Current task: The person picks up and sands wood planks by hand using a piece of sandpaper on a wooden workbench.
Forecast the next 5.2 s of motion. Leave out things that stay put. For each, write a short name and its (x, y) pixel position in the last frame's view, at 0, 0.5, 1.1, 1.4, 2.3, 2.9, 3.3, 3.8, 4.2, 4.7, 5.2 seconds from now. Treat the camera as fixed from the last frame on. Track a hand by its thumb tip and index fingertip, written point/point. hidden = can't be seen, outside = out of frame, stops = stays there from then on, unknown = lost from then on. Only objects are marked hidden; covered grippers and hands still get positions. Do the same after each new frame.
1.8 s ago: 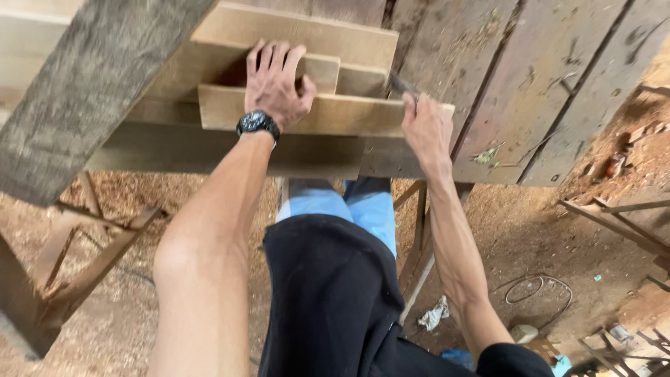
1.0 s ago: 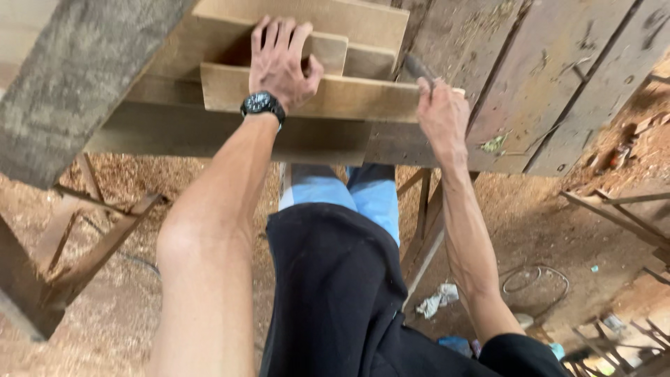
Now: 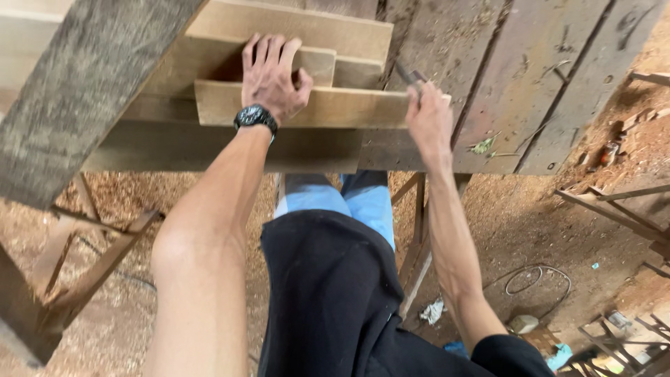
piece of sandpaper: (410, 79) (413, 89) (415, 89) (418, 95) (428, 87) (436, 92) (432, 96) (445, 97) (455, 89) (456, 107) (447, 104)
right hand: (413, 93)/(416, 91) (411, 105)/(418, 94) (414, 104)/(421, 94) (416, 108)/(422, 100) (427, 103)/(435, 98) (432, 109)/(430, 117) (431, 112)/(437, 101) (446, 110)/(443, 118) (455, 102)/(444, 120) (455, 118)/(446, 128) (446, 117)/(439, 126)

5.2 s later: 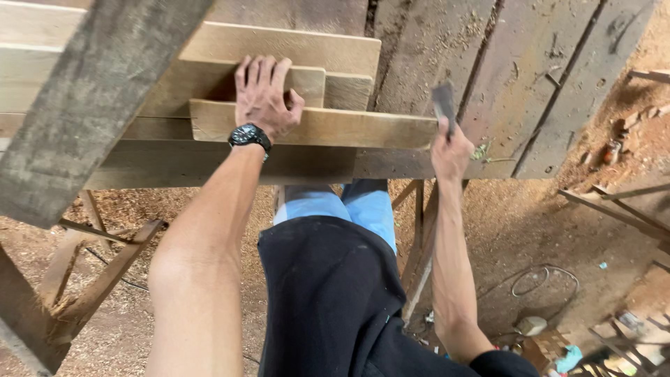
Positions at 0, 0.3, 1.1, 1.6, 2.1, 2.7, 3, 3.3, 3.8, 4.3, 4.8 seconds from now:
piece of sandpaper: (444, 107) (436, 108) (405, 95) (400, 110) (402, 102) (400, 107) (401, 108) (398, 110) (401, 106) (399, 98) (403, 138)
right hand: (443, 120)/(437, 128) (436, 125)/(437, 125) (392, 109)/(397, 91) (391, 128)/(393, 114) (388, 110)/(394, 98) (387, 124)/(392, 109) (390, 127)/(394, 111) (385, 131)/(391, 116) (399, 103)/(401, 104) (399, 109)/(404, 100) (406, 150)/(402, 158)

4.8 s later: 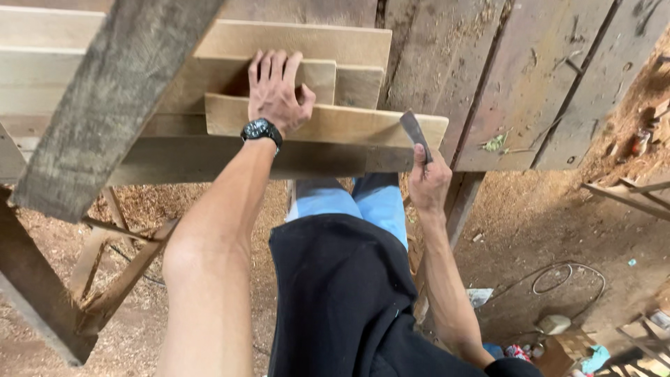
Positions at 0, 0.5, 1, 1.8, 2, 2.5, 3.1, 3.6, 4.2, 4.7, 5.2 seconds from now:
piece of sandpaper: (416, 136) (529, 157) (522, 160) (467, 121) (444, 103) (451, 87) (475, 98) (444, 164) (393, 160) stops
short narrow tan plank: (327, 124) (328, 119) (324, 116) (332, 113) (331, 110) (341, 103) (355, 110) (351, 107) (344, 103) (385, 91) (368, 97)
wide pale plank with angled end: (176, 86) (176, 86) (176, 86) (176, 86) (176, 86) (176, 86) (176, 86) (176, 86) (176, 86) (211, 48) (190, 50)
left hand: (304, 91)/(297, 55) (301, 85)/(294, 50) (299, 82)/(292, 46) (305, 77)/(298, 41) (305, 76)/(300, 40) (307, 68)/(301, 39) (294, 76)/(300, 42) (280, 60)/(282, 34) (272, 70)/(267, 55) outside (3, 36)/outside
right hand: (418, 148)/(414, 157) (544, 148)/(532, 155) (516, 153)/(510, 155) (480, 125)/(444, 136) (468, 105)/(441, 105) (478, 87)/(452, 91) (489, 102)/(463, 112) (456, 143)/(454, 135) (349, 120)/(367, 71) (384, 116)/(407, 73) (370, 120)/(393, 78)

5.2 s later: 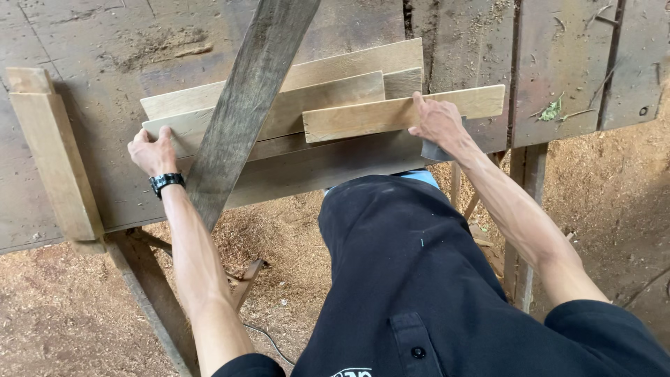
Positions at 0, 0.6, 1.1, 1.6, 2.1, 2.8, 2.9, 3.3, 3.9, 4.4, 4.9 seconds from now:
piece of sandpaper: (435, 151) (435, 151) (435, 151) (435, 151) (435, 151) (474, 132) (476, 139) (458, 148) (429, 80) (425, 86) (426, 87)
short narrow tan plank: (404, 114) (406, 114) (405, 117) (403, 114) (408, 115) (391, 110) (391, 108) (389, 116) stops
wide pale plank with angled end: (266, 115) (276, 120) (288, 124) (296, 119) (284, 125) (269, 130) stops
weathered dark grey plank: (249, 92) (249, 92) (268, 101) (283, 95) (276, 98) (256, 104) stops
left hand: (165, 131)/(158, 141) (175, 134)/(156, 137) (192, 134)/(173, 139) (199, 131)/(179, 135) (189, 127)/(161, 126) (353, 91)/(342, 78) (352, 91)/(342, 80) (352, 97)/(346, 91) (363, 95)/(356, 87) stops
right hand: (410, 133)/(422, 92) (412, 133)/(420, 92) (412, 134)/(419, 94) (410, 132)/(418, 92) (415, 132)/(422, 93) (482, 97)/(473, 103) (485, 102)/(472, 111) (478, 116)/(442, 134) (441, 98)/(421, 85) (436, 109)/(420, 96) (439, 104)/(429, 92)

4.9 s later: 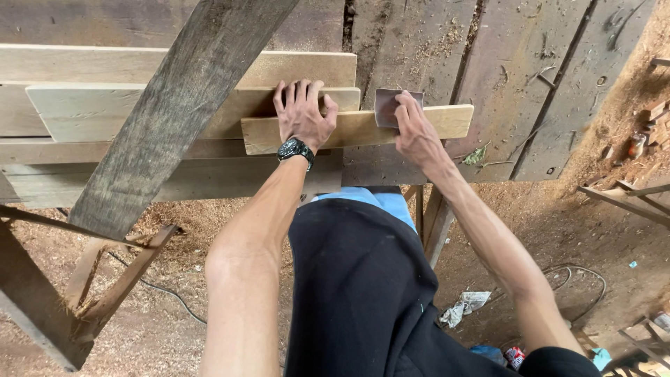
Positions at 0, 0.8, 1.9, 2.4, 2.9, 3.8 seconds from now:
piece of sandpaper: (398, 108) (393, 98) (391, 112) (393, 95) (389, 107) (386, 112)
right hand: (405, 124)/(398, 109) (380, 117)/(380, 96) (376, 122)/(379, 101) (377, 115)/(378, 95) (376, 125)/(377, 104) (373, 131)/(374, 111)

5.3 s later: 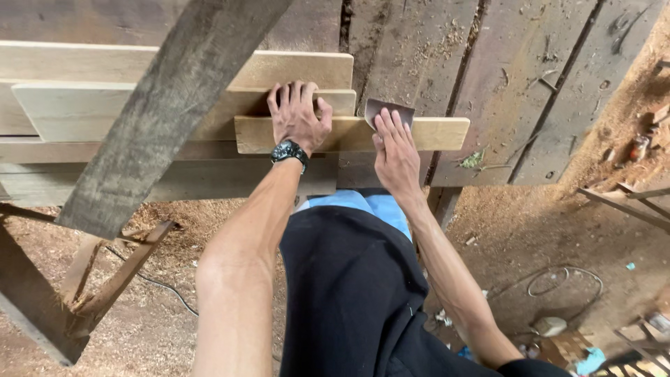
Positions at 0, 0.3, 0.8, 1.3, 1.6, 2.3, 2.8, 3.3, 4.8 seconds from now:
piece of sandpaper: (388, 115) (390, 119) (393, 101) (388, 107) (386, 111) (391, 107) (392, 91) (388, 120) (386, 104)
right hand: (377, 132)/(378, 111) (377, 134)/(377, 117) (378, 116)/(379, 103) (377, 125)/(377, 109) (374, 131)/(374, 112) (375, 125)/(377, 104) (372, 107)/(376, 90) (372, 136)/(374, 116) (371, 113)/(372, 98)

